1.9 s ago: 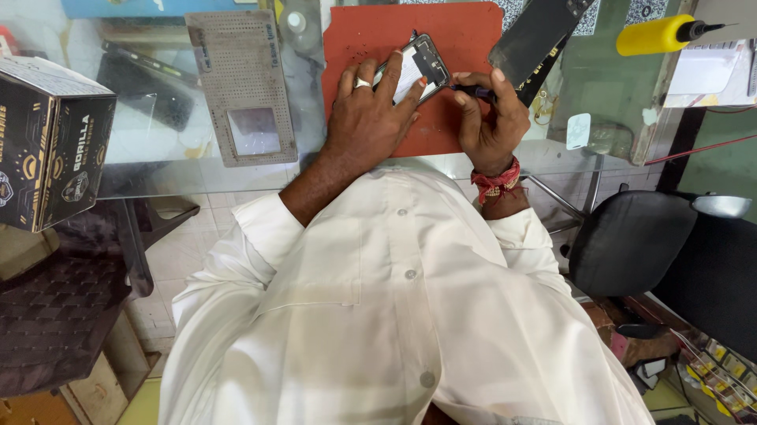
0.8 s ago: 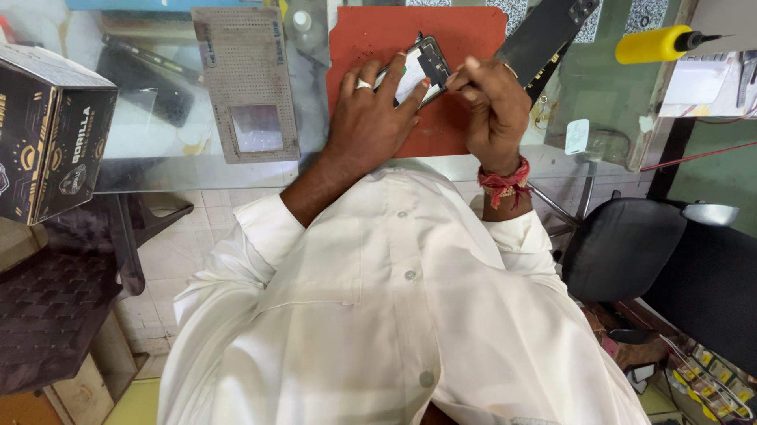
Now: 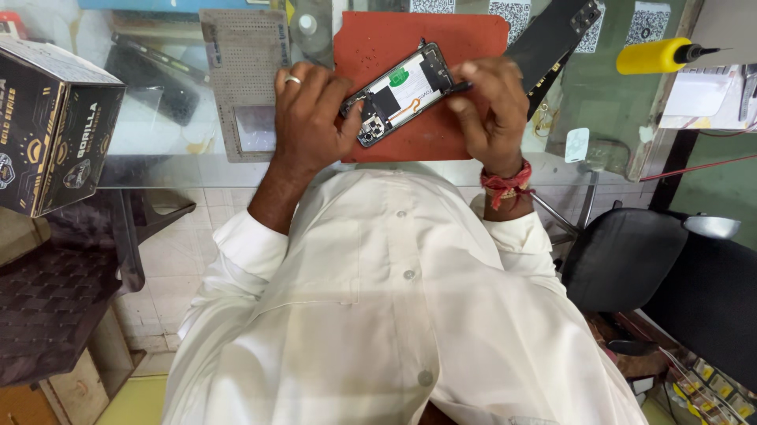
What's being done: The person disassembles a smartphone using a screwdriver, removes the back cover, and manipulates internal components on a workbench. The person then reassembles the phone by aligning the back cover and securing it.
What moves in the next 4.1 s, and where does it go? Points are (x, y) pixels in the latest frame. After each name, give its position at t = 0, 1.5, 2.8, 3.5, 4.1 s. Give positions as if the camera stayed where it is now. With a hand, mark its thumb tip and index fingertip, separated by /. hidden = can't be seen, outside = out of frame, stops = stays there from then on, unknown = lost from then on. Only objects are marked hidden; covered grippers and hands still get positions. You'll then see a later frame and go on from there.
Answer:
small dark screwdriver: (459, 87) (474, 80) (478, 82) (483, 87) (480, 91)
left hand: (357, 101)/(347, 87) (427, 303)/(481, 298) (440, 92)/(438, 87) (440, 90)/(436, 87) (363, 54)/(366, 51)
right hand: (454, 97)/(465, 72) (479, 82)/(494, 47) (474, 89)/(510, 57) (475, 90)/(502, 68) (470, 89)/(498, 68)

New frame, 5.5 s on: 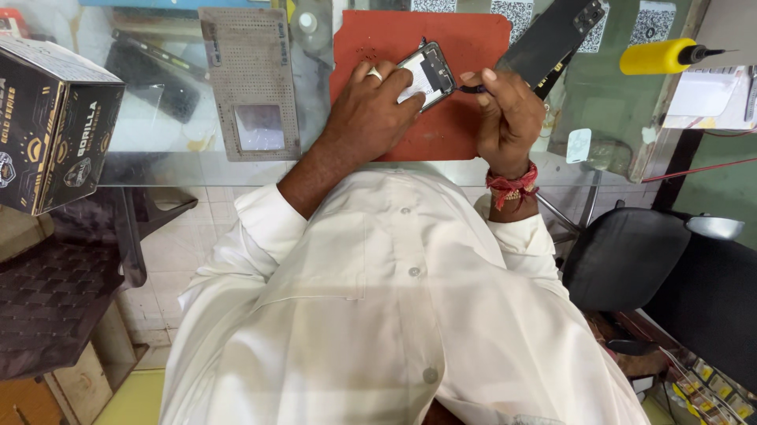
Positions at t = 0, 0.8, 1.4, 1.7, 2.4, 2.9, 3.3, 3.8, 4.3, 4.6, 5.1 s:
left hand: (413, 113)/(419, 95) (419, 110)/(437, 88) stops
right hand: (477, 88)/(483, 67) (458, 91)/(479, 73) (473, 86)/(498, 71) (466, 87)/(489, 73) (472, 92)/(469, 79) (471, 88)/(478, 73) (460, 92)/(479, 80) (464, 90)/(479, 79) (472, 89)/(490, 78) (467, 92)/(481, 83) (469, 94)/(483, 78)

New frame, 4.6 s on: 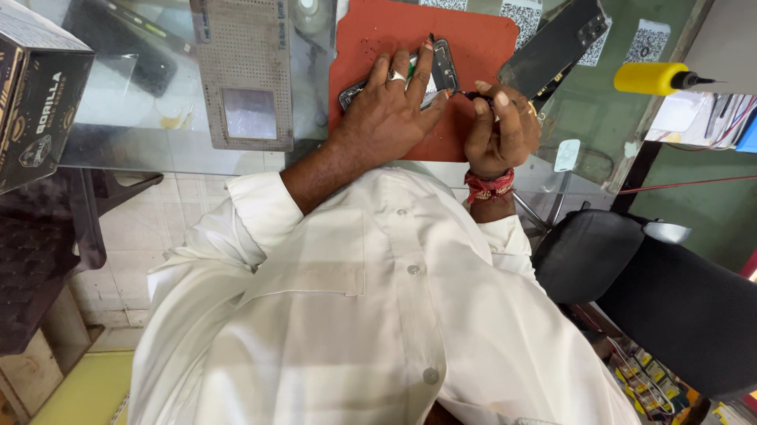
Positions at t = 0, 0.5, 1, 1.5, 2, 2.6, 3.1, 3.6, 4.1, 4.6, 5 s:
small dark screwdriver: (480, 97) (481, 99) (476, 98) (479, 97) (473, 100) (480, 90) (483, 91) (487, 89) (488, 89) (490, 97) (510, 95)
left hand: (431, 108)/(446, 85) (431, 110)/(443, 86) (433, 109)/(446, 86) (430, 110)/(445, 86) (432, 109)/(445, 86) (431, 108)/(446, 83) (430, 109)/(446, 86) (430, 108)/(447, 86) (433, 109)/(449, 86) (436, 110)/(446, 90) (450, 92)/(450, 90)
right hand: (481, 95)/(500, 89) (483, 98)/(504, 84) (470, 99)/(491, 97) (482, 100)/(500, 91) (466, 103)/(491, 98) (497, 87)/(508, 73) (493, 93)/(495, 73) (498, 91)/(505, 63) (493, 88)/(514, 58) (471, 91)/(502, 65) (503, 91)/(543, 70)

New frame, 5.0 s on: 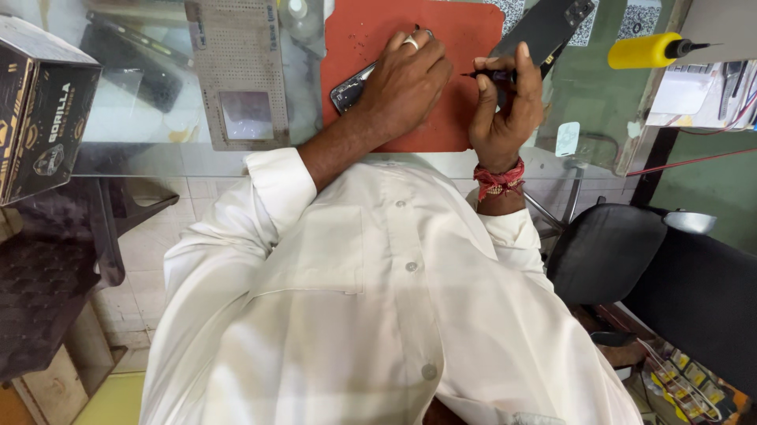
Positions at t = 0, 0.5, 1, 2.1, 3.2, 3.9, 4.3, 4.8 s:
small dark screwdriver: (493, 74) (499, 71) (486, 62) (450, 37) (458, 49) (464, 46) (471, 38) (469, 38)
left hand: (437, 79)/(437, 77) (446, 82)/(442, 74) (385, 35)/(392, 23) (414, 105)/(409, 47) (416, 110)/(415, 68) (418, 111)/(428, 67) stops
right hand: (487, 72)/(522, 44) (495, 71)/(533, 43) (482, 63)/(525, 31) (447, 35)/(452, 9) (462, 38)/(462, 11) (445, 58)/(476, 20) (469, 44)/(483, 5) (461, 43)/(487, 6)

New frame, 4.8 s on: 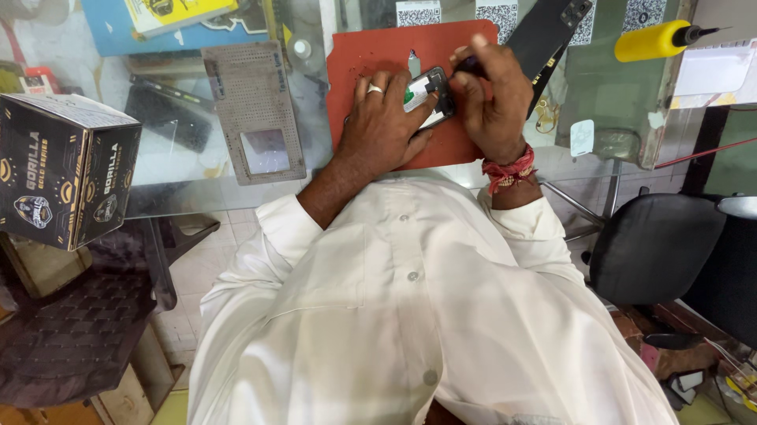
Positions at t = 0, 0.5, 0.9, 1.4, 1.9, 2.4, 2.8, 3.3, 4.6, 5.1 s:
small dark screwdriver: (466, 65) (479, 65) (485, 76) (478, 93) (466, 97) (465, 95) (464, 92) (463, 92) (469, 87) (486, 84)
left hand: (428, 135)/(431, 95) (441, 89)/(438, 83) (438, 85)/(437, 80) (426, 77)/(428, 72) (406, 67)/(415, 50) (373, 62)/(382, 28) (430, 115)/(433, 101) (434, 117)/(437, 98) (437, 103)/(434, 95) (440, 96)/(440, 93)
right hand: (460, 69)/(477, 36) (476, 70)/(506, 39) (480, 82)/(516, 52) (470, 95)/(499, 70) (448, 99)/(475, 88) (462, 94)/(474, 78) (473, 91)/(470, 76) (460, 90)/(466, 74) (466, 99)/(481, 66) (486, 91)/(512, 62)

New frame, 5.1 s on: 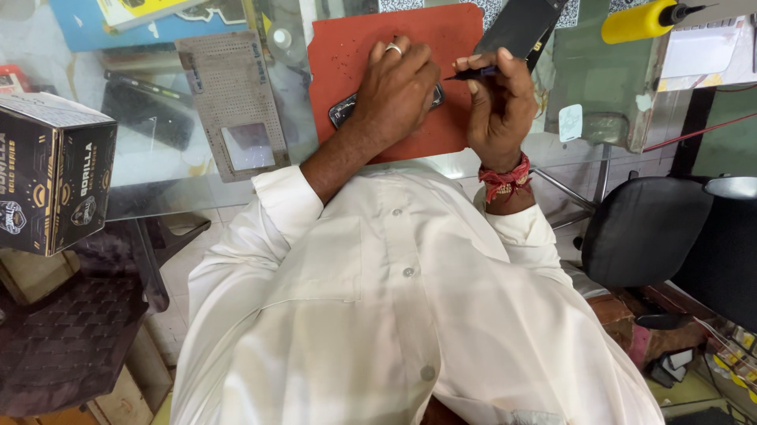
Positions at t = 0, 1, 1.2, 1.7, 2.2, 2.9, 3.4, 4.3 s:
opened smartphone: (387, 94) (390, 107) (390, 107) (390, 105) (392, 102) (390, 108) (388, 112) (389, 104)
small dark screwdriver: (474, 73) (459, 52) (455, 55) (454, 57) (439, 53) stops
left hand: (429, 87)/(428, 84) (347, 60)/(354, 39) (360, 67)/(366, 52) (404, 92)/(408, 73) (415, 66)/(412, 57) (420, 60)/(412, 57) (406, 66)/(407, 59) (408, 92)/(412, 68)
right hand: (475, 80)/(500, 50) (452, 55)/(481, 19) (448, 57)/(476, 24) (449, 59)/(474, 25) (441, 55)/(445, 32) (443, 59)/(446, 27) (432, 63)/(440, 30) (429, 56)/(432, 27)

